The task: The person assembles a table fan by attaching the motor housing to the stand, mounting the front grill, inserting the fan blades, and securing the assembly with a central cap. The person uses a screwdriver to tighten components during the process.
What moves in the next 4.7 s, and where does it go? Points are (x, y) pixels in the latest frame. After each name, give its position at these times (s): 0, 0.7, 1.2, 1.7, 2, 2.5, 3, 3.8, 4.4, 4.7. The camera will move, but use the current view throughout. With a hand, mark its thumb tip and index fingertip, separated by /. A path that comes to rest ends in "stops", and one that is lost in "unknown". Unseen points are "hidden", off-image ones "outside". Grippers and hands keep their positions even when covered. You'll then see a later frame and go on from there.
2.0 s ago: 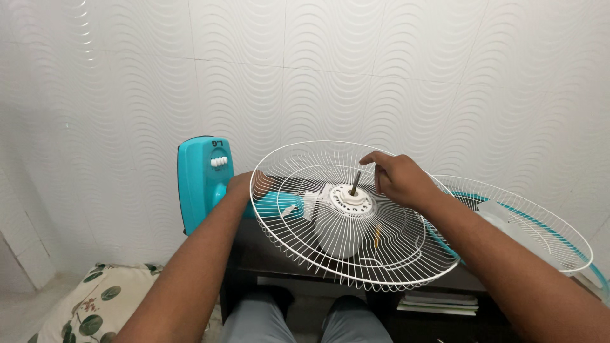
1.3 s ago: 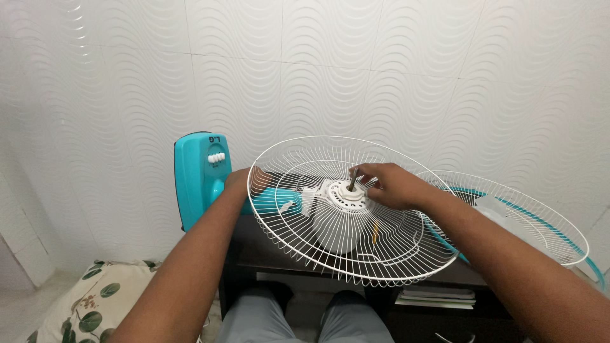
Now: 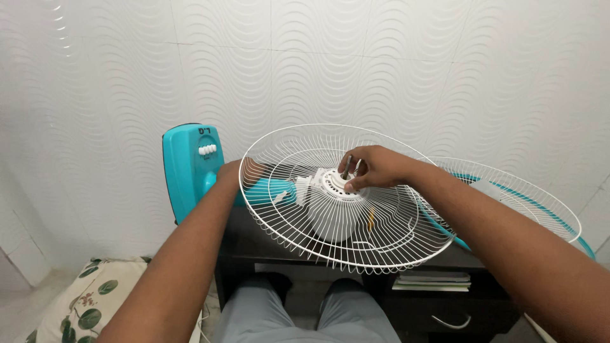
left hand: (262, 173)/(252, 175) (261, 174)/(251, 176) (261, 175)/(250, 177) (261, 177)/(251, 177) (265, 176)/(257, 177) (270, 184)/(268, 175) (270, 200)/(270, 181) stops
right hand: (345, 189)/(340, 169) (351, 190)/(356, 184) (352, 175)/(363, 180) (349, 186)/(346, 175) (336, 183)/(349, 171) (336, 174)/(356, 166) (354, 190)/(343, 165) (353, 192)/(340, 165) (351, 192)/(351, 172) (353, 194)/(336, 169)

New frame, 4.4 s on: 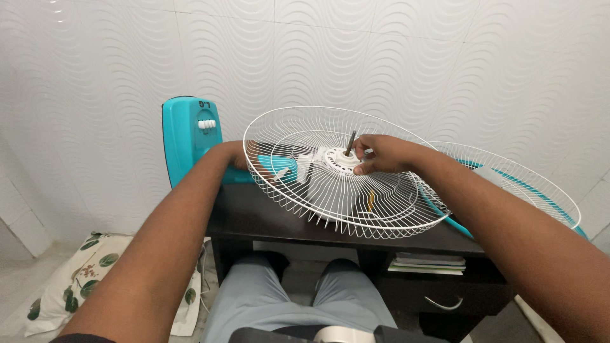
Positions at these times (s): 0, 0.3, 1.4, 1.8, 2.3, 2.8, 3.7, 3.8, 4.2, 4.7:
right hand: (353, 174)/(354, 154) (355, 176)/(339, 151) (338, 165)/(364, 166) (336, 162)/(346, 155) (333, 158)/(355, 160) (353, 171)/(342, 154) (346, 172)/(349, 156) (347, 171)/(350, 155) (338, 165)/(358, 156) (354, 171)/(346, 152)

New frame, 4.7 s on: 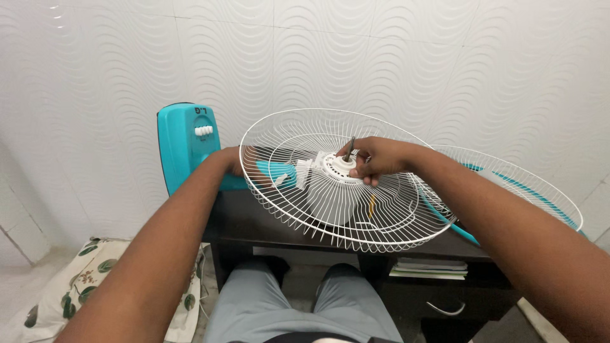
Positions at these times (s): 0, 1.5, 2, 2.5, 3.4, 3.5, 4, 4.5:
left hand: (269, 187)/(267, 163) (271, 186)/(264, 163) (271, 187)/(265, 168) (273, 189)/(267, 169) (271, 188)/(261, 177) stops
right hand: (350, 174)/(342, 155) (337, 169)/(354, 162) (335, 167)/(351, 161) (340, 168)/(339, 154) (337, 170)/(352, 163) (337, 170)/(351, 164) (337, 169)/(354, 167) (341, 169)/(340, 154)

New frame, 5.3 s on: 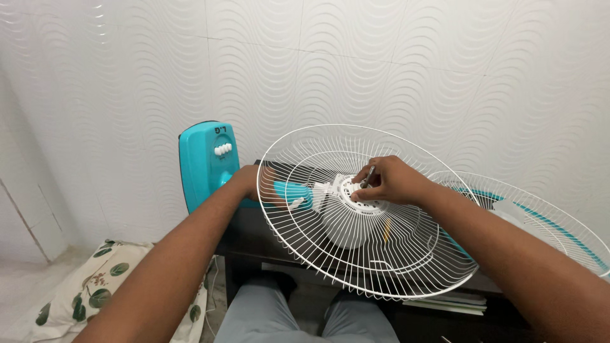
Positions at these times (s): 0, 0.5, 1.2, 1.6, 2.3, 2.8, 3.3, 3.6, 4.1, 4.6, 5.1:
left hand: (285, 209)/(270, 189) (287, 208)/(274, 191) (336, 158)/(329, 141) (349, 198)/(352, 182) (353, 195)/(355, 179) (351, 197)/(355, 183) (344, 189)/(358, 180) (348, 189)/(354, 179) (344, 191)/(352, 184) (346, 189)/(351, 186) (351, 188)/(351, 185)
right hand: (353, 200)/(360, 187) (352, 198)/(364, 187) (354, 208)/(364, 175) (358, 206)/(377, 195) (376, 190)/(378, 193) (380, 199)/(376, 199) (378, 198)/(376, 201) (377, 189)/(370, 182) (375, 185)/(372, 176) (375, 178)/(372, 185) (377, 177)/(373, 188)

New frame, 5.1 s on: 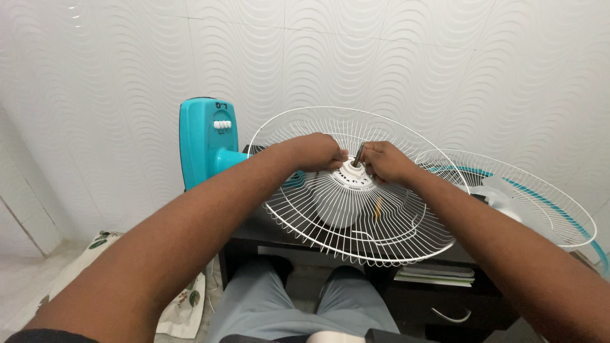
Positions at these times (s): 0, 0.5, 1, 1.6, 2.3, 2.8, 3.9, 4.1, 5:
teal table fan with white rear grill: (297, 178) (297, 178) (297, 178) (297, 173) (295, 171) (291, 169) (315, 185) (316, 199) (259, 159)
translucent plastic fan blade: (497, 195) (497, 195) (497, 195) (497, 195) (497, 195) (497, 195) (490, 198) (489, 194) (364, 110)
left hand: (340, 167)/(340, 163) (336, 165)/(334, 165) (334, 163)/(338, 160) (299, 153)/(308, 123) (256, 137)/(263, 140) (242, 132)/(259, 138) (331, 168)/(331, 134) (338, 190)/(339, 150) (329, 208)/(330, 169)
right hand: (366, 154)/(362, 166) (367, 154)/(362, 164) (362, 157)/(361, 165) (340, 183)/(352, 163) (384, 174)/(385, 154) (508, 253)/(499, 248) (493, 226)/(517, 200) (498, 213)/(519, 188) (404, 152)/(396, 136)

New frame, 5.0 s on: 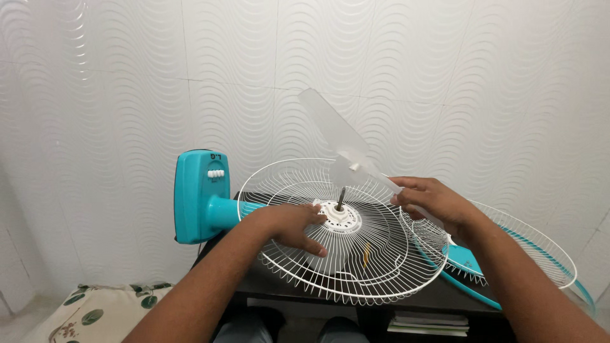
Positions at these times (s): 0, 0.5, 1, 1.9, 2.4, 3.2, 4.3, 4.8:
teal table fan with white rear grill: (255, 209) (254, 209) (248, 206) (285, 223) stops
translucent plastic fan blade: (354, 164) (353, 182) (348, 183) (351, 189) (348, 189) (347, 197) stops
left hand: (323, 257)/(324, 217) (323, 256)/(318, 215) (324, 248)/(326, 214) (337, 193)/(351, 177) (332, 199)/(350, 182) (346, 189)/(350, 179) (348, 193)/(349, 188) (344, 201)/(350, 186)
right hand: (392, 202)/(385, 186) (384, 223)/(381, 194) (384, 229)/(376, 198) (394, 237)/(373, 200) (399, 230)/(371, 196) (374, 221)/(385, 219) (390, 223)/(379, 207) (341, 228)/(354, 200)

